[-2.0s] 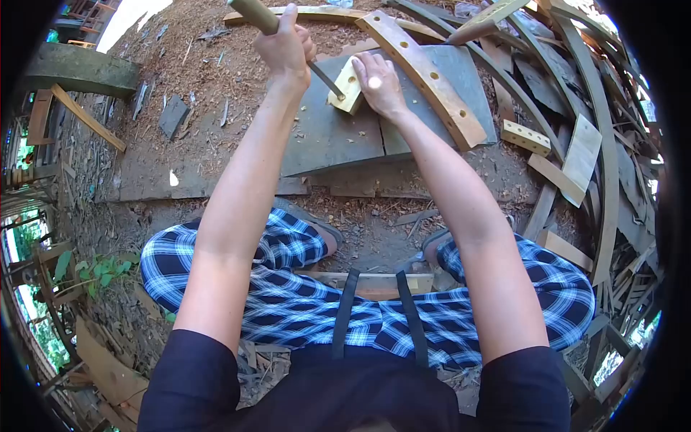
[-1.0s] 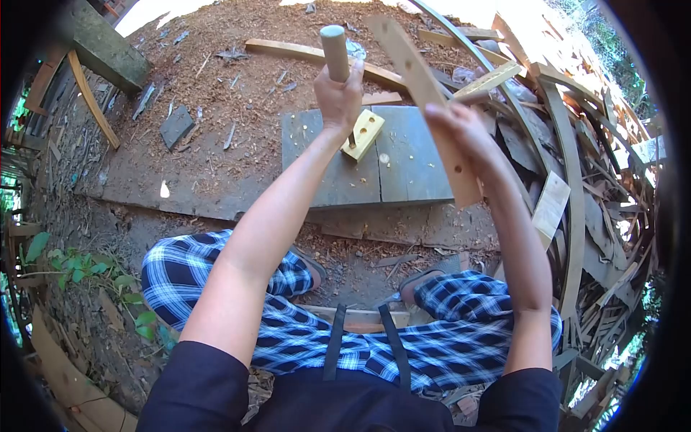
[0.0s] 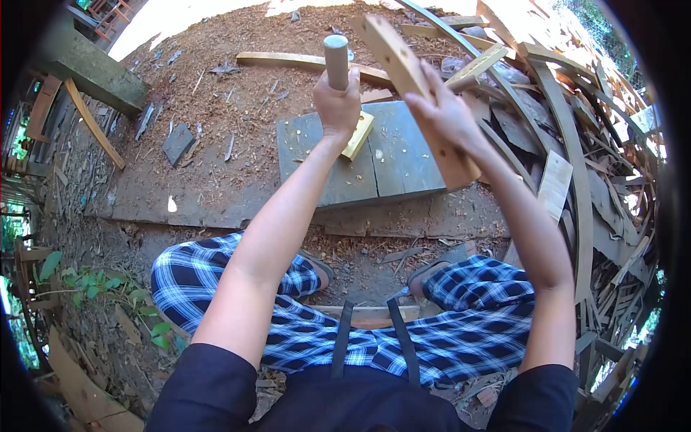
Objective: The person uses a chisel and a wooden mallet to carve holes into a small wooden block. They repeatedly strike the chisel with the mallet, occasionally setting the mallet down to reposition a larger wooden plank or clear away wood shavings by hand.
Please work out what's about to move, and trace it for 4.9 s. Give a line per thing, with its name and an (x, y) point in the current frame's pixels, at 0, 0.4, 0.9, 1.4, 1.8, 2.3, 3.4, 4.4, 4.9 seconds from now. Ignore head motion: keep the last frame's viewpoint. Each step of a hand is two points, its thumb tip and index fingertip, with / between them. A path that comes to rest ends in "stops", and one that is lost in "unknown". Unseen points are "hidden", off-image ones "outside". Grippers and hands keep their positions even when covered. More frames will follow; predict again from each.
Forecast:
chisel with a round wooden handle: (339, 82) (345, 88) (331, 86) (340, 88) (342, 88) (293, 82) (340, 89) (351, 89) (349, 83)
small pale wooden block with three holes: (358, 135) (361, 146) (347, 132) (347, 133) (348, 132) (371, 129) (348, 146) (353, 146) (347, 148)
curved wooden plank with holes (makeshift mallet): (421, 99) (414, 133) stops
left hand: (356, 73)/(353, 84) (357, 68)/(357, 80) (353, 65)/(343, 77) (356, 63)/(350, 69) (361, 72)/(354, 74) (300, 46)/(292, 65) (354, 54)/(347, 74) (367, 65)/(361, 79) (366, 64)/(365, 76)
right hand: (413, 97)/(427, 65) (347, 159)/(366, 107) (342, 158)/(359, 109) (341, 160)/(358, 109) (343, 160)/(359, 109) (391, 138)/(369, 100) (361, 157)/(359, 132) (362, 162)/(359, 130) (418, 147)/(432, 133)

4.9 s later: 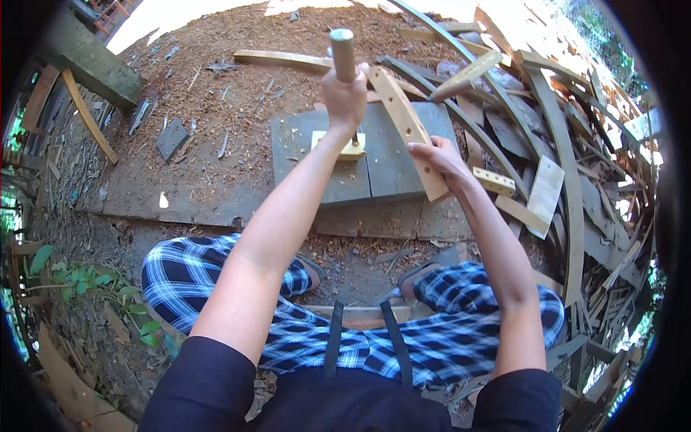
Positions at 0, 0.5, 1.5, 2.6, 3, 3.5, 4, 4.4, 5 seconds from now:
chisel with a round wooden handle: (347, 82) (343, 88) (343, 90) (284, 104) (297, 93) (308, 94) (320, 84) stops
small pale wooden block with three holes: (343, 147) (343, 147) (342, 144) (334, 136) stops
curved wooden plank with holes (makeshift mallet): (411, 132) (417, 68) (404, 135) (404, 135) (404, 135) (404, 135) (398, 127) (428, 59) (446, 10)
left hand: (364, 65)/(363, 76) (363, 68)/(359, 85) (358, 61)/(355, 75) (279, 70)/(274, 86) (305, 57)/(299, 77) (316, 57)/(310, 78) (340, 65)/(336, 82) (338, 69)/(337, 78) (341, 74)/(337, 82)
right hand: (412, 148)/(427, 135) (406, 64)/(424, 25) (349, 160)/(355, 136) (335, 175)/(358, 129) (363, 175)/(363, 139) (362, 175)/(362, 143) (402, 148)/(421, 125) (423, 71)/(426, 65) outside

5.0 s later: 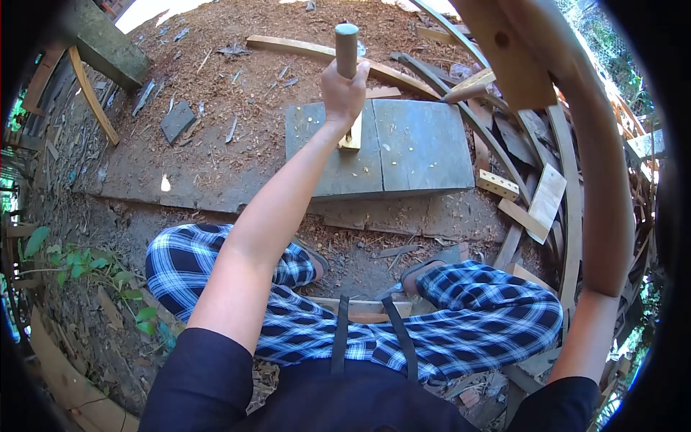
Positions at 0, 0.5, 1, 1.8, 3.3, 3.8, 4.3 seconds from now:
chisel with a round wooden handle: (347, 76) (352, 74) (353, 74) (351, 79) (339, 73) (362, 71) (353, 69)
small pale wooden block with three holes: (352, 132) (352, 132) (350, 133) (344, 132) (361, 140) (363, 142) (365, 146)
curved wooden plank with holes (makeshift mallet): (491, 22) (428, 100) (422, 131) (422, 131) (422, 131) (422, 131) (430, 127)
left hand: (366, 67)/(360, 74) (371, 65)/(365, 77) (378, 63)/(370, 76) (374, 54)/(361, 63) (347, 41)/(342, 51) (383, 52)/(377, 60) (368, 48)/(365, 59)
right hand: outside (422, 113)/(444, 89) (365, 127)/(342, 107) (356, 131)/(342, 111) (357, 161)/(378, 121) (358, 159)/(384, 120) (429, 135)/(431, 132)

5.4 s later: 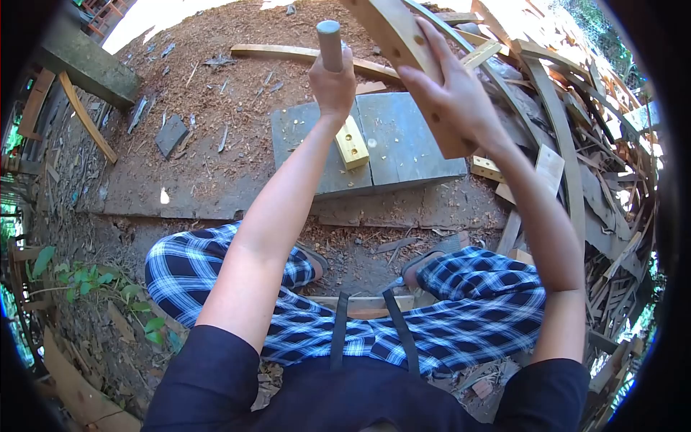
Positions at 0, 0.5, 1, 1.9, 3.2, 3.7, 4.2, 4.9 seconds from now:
chisel with a round wooden handle: (333, 70) (340, 70) (323, 76) (294, 79) (335, 64) stops
curved wooden plank with holes (makeshift mallet): (416, 63) (407, 122) (407, 122) (407, 122) (400, 114) (453, 6) (429, 10) (404, 125)
left hand: (349, 49)/(349, 61) (355, 50)/(354, 64) (332, 48)/(327, 53) (288, 48)/(286, 60) (349, 45)/(346, 56) (353, 47)/(348, 51) (352, 50)/(348, 53) (354, 47)/(352, 59)
right hand: (406, 76)/(421, 26) (351, 141)/(378, 112) (337, 149)/(359, 128) (336, 152)/(358, 130) (402, 136)/(425, 114) outside outside (363, 138)/(390, 103)

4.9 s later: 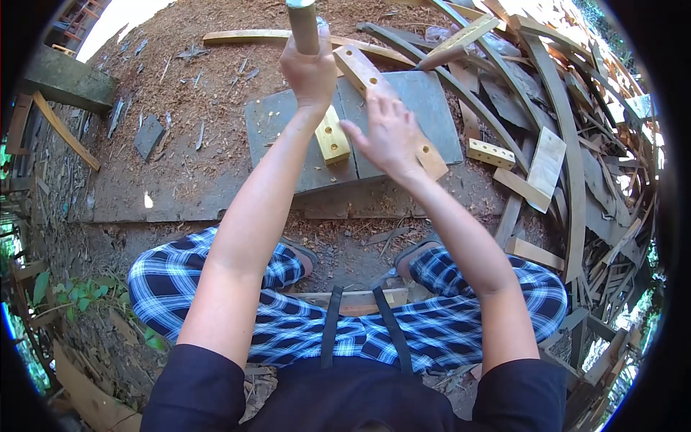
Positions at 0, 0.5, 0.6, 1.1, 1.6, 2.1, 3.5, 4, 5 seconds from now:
chisel with a round wooden handle: (309, 53) (272, 75) (270, 95) (253, 70) (285, 59) (291, 59) (312, 60) (315, 60) (316, 54)
small pale wooden block with three holes: (331, 136) (322, 128) (322, 127) (327, 117) (328, 118) (327, 118) (328, 124) (328, 124) (324, 116)
curved wooden plank with holes (makeshift mallet): (390, 108) (390, 108) (390, 108) (390, 108) (390, 108) (390, 108) (364, 11) (384, 29) (400, 116)
left hand: (326, 28)/(325, 42) (269, 46)/(263, 57) (258, 67)/(256, 77) (255, 34)/(249, 48) (290, 20)/(284, 41) (300, 22)/(293, 41) (332, 37)/(328, 50) (334, 40)/(331, 50) (336, 20)/(332, 33)
right hand: (344, 128)/(373, 88) (316, 145)/(336, 115) (315, 147)/(335, 116) (343, 128)/(330, 100) (351, 131)/(325, 99) (351, 129)/(326, 98) (371, 49)/outside (391, 62)/outside (323, 132)/(334, 101)

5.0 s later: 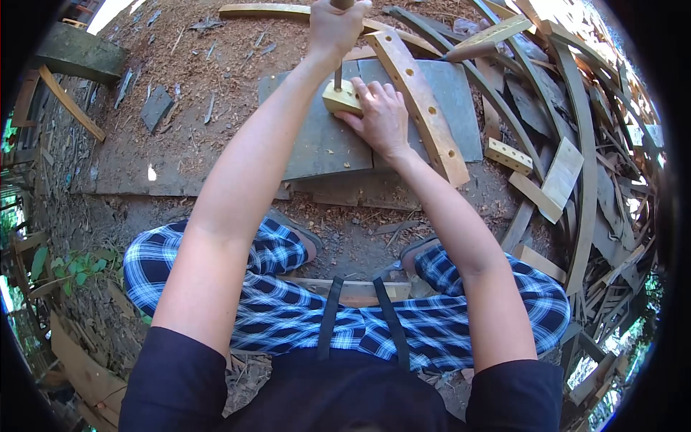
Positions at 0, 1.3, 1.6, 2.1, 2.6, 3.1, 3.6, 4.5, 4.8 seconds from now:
chisel with a round wooden handle: (340, 32) (261, 45) (295, 36) (304, 41) (316, 35) (333, 30) (335, 31) (329, 39) (307, 41)
small pale wooden block with three holes: (345, 99) (341, 115) (343, 111) (343, 110) (349, 118) (349, 118) (349, 118) (349, 118) (346, 108)
curved wooden plank with holes (makeshift mallet): (421, 105) (421, 105) (421, 105) (421, 105) (421, 105) (435, 39) (502, 9) (437, 109) (437, 109)
left hand: outside/(360, 11) (257, 6)/(260, 22) outside/(294, 8) outside/(299, 17) outside/(304, 7) (345, 2)/(331, 8) (350, 1)/(340, 9) (340, 6)/(331, 10) (315, 6)/(311, 17)
right hand: (341, 115)/(355, 83) (337, 134)/(376, 103) (320, 114)/(372, 79) (316, 118)/(368, 79) (341, 115)/(382, 75) (433, 63)/(440, 44) outside (345, 121)/(391, 89) (327, 127)/(371, 91)

